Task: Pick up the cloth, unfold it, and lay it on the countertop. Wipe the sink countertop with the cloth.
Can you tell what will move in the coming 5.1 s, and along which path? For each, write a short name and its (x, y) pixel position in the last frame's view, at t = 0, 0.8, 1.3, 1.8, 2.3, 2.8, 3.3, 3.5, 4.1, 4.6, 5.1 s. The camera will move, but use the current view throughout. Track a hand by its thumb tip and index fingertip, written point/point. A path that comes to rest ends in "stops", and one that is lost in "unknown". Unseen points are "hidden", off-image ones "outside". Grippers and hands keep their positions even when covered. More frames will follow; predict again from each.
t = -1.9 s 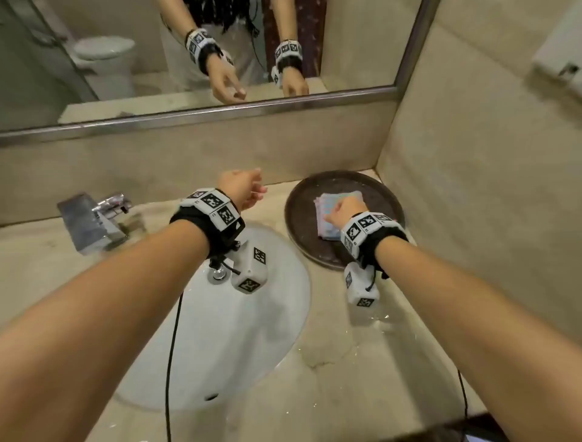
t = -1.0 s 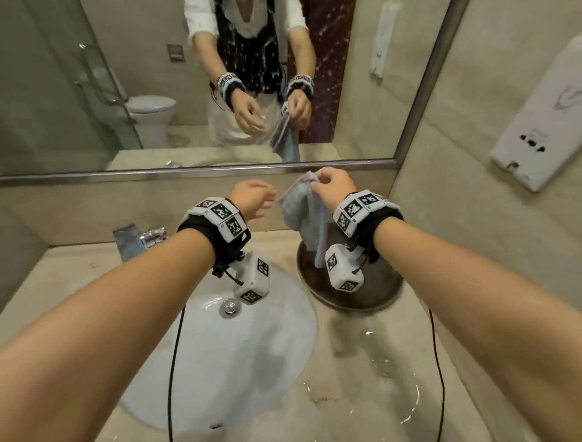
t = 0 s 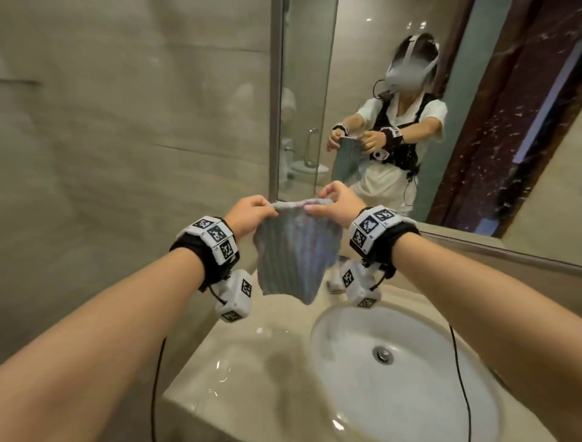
blue and pink striped cloth: (296, 248) (280, 327) (283, 320) (284, 289) (285, 281) (275, 306) (253, 345) (247, 356) (246, 361) (257, 380) (269, 385)
left hand: (275, 215)/(272, 214) (258, 294)/(255, 279) (273, 332)/(271, 308) (276, 299)/(273, 281) (276, 292)/(273, 275) (263, 322)/(262, 301) (238, 364)/(240, 336) (232, 378)/(233, 348) (207, 391)/(219, 383) (241, 386)/(244, 366) (267, 423)/(257, 369)
right hand: (302, 208)/(321, 200) (293, 293)/(304, 278) (297, 341)/(300, 308) (292, 306)/(299, 280) (292, 295)/(299, 274) (287, 325)/(291, 298) (269, 366)/(273, 331) (266, 376)/(268, 340) (240, 382)/(228, 376) (268, 407)/(264, 410) (282, 409)/(286, 359)

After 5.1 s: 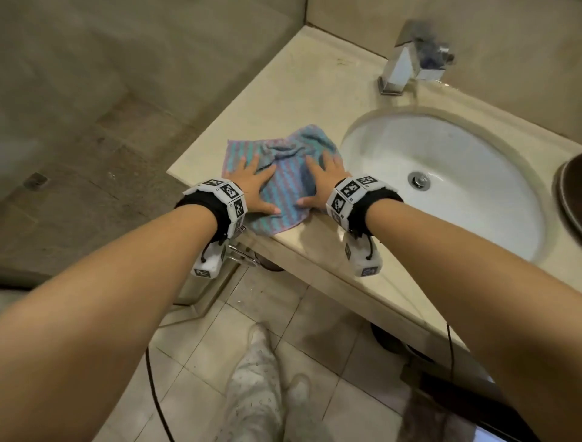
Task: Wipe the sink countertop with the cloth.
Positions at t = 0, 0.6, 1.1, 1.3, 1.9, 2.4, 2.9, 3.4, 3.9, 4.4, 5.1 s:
blue and pink striped cloth: (285, 178) (323, 209) (419, 282) (476, 305) (553, 342) outside outside outside outside outside (581, 299)
left hand: (280, 212)/(273, 163) (324, 253)/(323, 194) (407, 310)/(418, 255) (455, 338)/(472, 286) (530, 355)/(544, 301) (565, 319)/(574, 265) (581, 302)/outside (572, 338)/(580, 282) (566, 375)/(575, 315) outside/(579, 300) outside/(571, 232)
right hand: (297, 203)/(309, 158) (347, 261)/(356, 205) (432, 317)/(454, 271) (478, 343)/(509, 306) (561, 372)/outside outside outside outside outside outside outside

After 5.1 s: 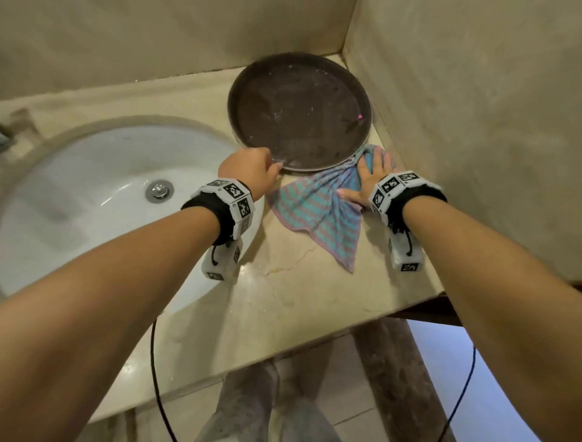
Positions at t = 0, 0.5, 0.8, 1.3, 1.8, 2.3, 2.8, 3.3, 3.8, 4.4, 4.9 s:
blue and pink striped cloth: (327, 202) (332, 210) (305, 194) (138, 118) (134, 78) (149, 91) (89, 105) (103, 106) (184, 88) (181, 94) (188, 122)
left hand: (280, 159)/(267, 167) (298, 189)/(283, 188) (280, 191)/(249, 161) (88, 116)/(94, 124) (74, 74)/(78, 73) (130, 103)/(131, 85) (69, 130)/(63, 103) (96, 127)/(77, 105) (187, 109)/(166, 86) (169, 117)/(171, 98) (164, 133)/(175, 123)
right hand: (337, 192)/(361, 155) (371, 207)/(366, 200) (303, 154)/(303, 162) (141, 62)/(141, 66) (164, 70)/(174, 56) (167, 111)/(175, 78) (113, 128)/(104, 95) (146, 125)/(135, 104) (217, 102)/(213, 82) (221, 106)/(219, 110) (214, 130)/(214, 133)

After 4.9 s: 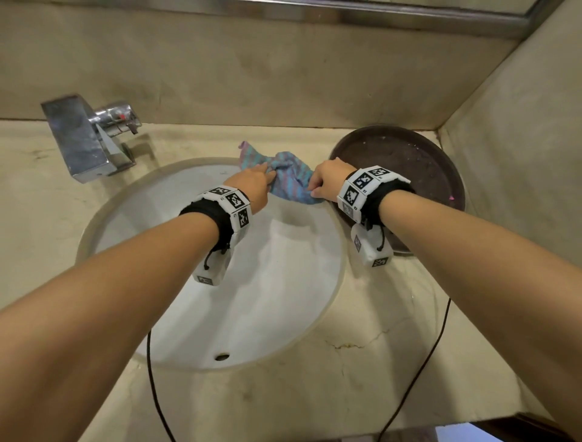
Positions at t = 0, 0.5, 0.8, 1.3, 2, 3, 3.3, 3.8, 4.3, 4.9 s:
blue and pink striped cloth: (287, 176) (266, 133) (256, 147) (200, 145) (66, 218) outside outside outside outside (151, 404)
left hand: (265, 183)/(272, 173) (234, 154)/(241, 113) (239, 173)/(242, 142) (179, 173)/(186, 142) (51, 251)/(58, 231) outside outside outside outside outside/(131, 408)
right hand: (311, 190)/(307, 190) (302, 133)/(296, 117) (272, 173)/(270, 146) (222, 163)/(214, 137) (111, 230)/(84, 210) (27, 161)/(20, 139) (27, 165)/(22, 145) (10, 251)/(1, 226) (28, 406)/(6, 380) (190, 427)/(173, 390)

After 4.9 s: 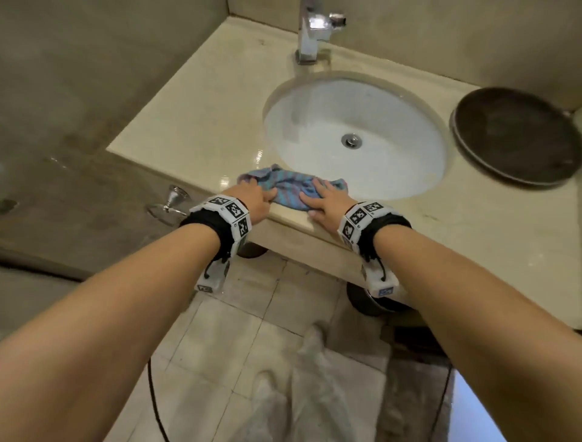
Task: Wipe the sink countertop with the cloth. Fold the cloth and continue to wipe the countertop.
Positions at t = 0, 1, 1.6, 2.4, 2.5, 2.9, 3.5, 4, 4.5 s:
blue and pink striped cloth: (290, 187) (463, 174) (395, 42) (369, 33) (369, 39) (360, 63) (384, 68) (475, 110) (574, 210)
left hand: (267, 197)/(273, 191) (459, 177)/(447, 142) (393, 30)/(402, 17) (369, 53)/(367, 38) (364, 56)/(361, 53) (350, 56)/(348, 65) (375, 75)/(378, 59) (441, 97)/(439, 92) (464, 133)/(458, 134)
right hand: (309, 210)/(301, 191) (492, 150)/(478, 131) (383, 72)/(399, 49) (374, 35)/(372, 17) (373, 36)/(372, 34) (364, 68)/(368, 73) (382, 80)/(395, 70) (474, 119)/(478, 125) (550, 221)/(576, 218)

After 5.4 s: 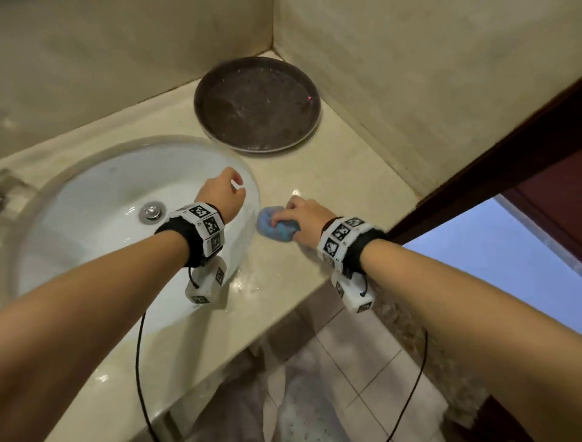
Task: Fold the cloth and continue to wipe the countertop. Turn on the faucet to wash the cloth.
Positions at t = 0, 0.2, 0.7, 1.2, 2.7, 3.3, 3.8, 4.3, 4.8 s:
blue and pink striped cloth: (276, 224) (272, 242) (370, 191) (196, 306) outside outside outside (98, 322) (78, 241)
left hand: (243, 186)/(242, 184) (239, 200)/(237, 197) (258, 243)/(255, 237) (102, 358)/(107, 347) outside outside outside outside/(3, 386) (73, 248)/(39, 233)
right hand: (291, 234)/(273, 225) (288, 250)/(268, 242) (376, 212)/(367, 191) (216, 334)/(191, 302) outside outside outside (143, 322)/(85, 323) (55, 222)/(30, 208)

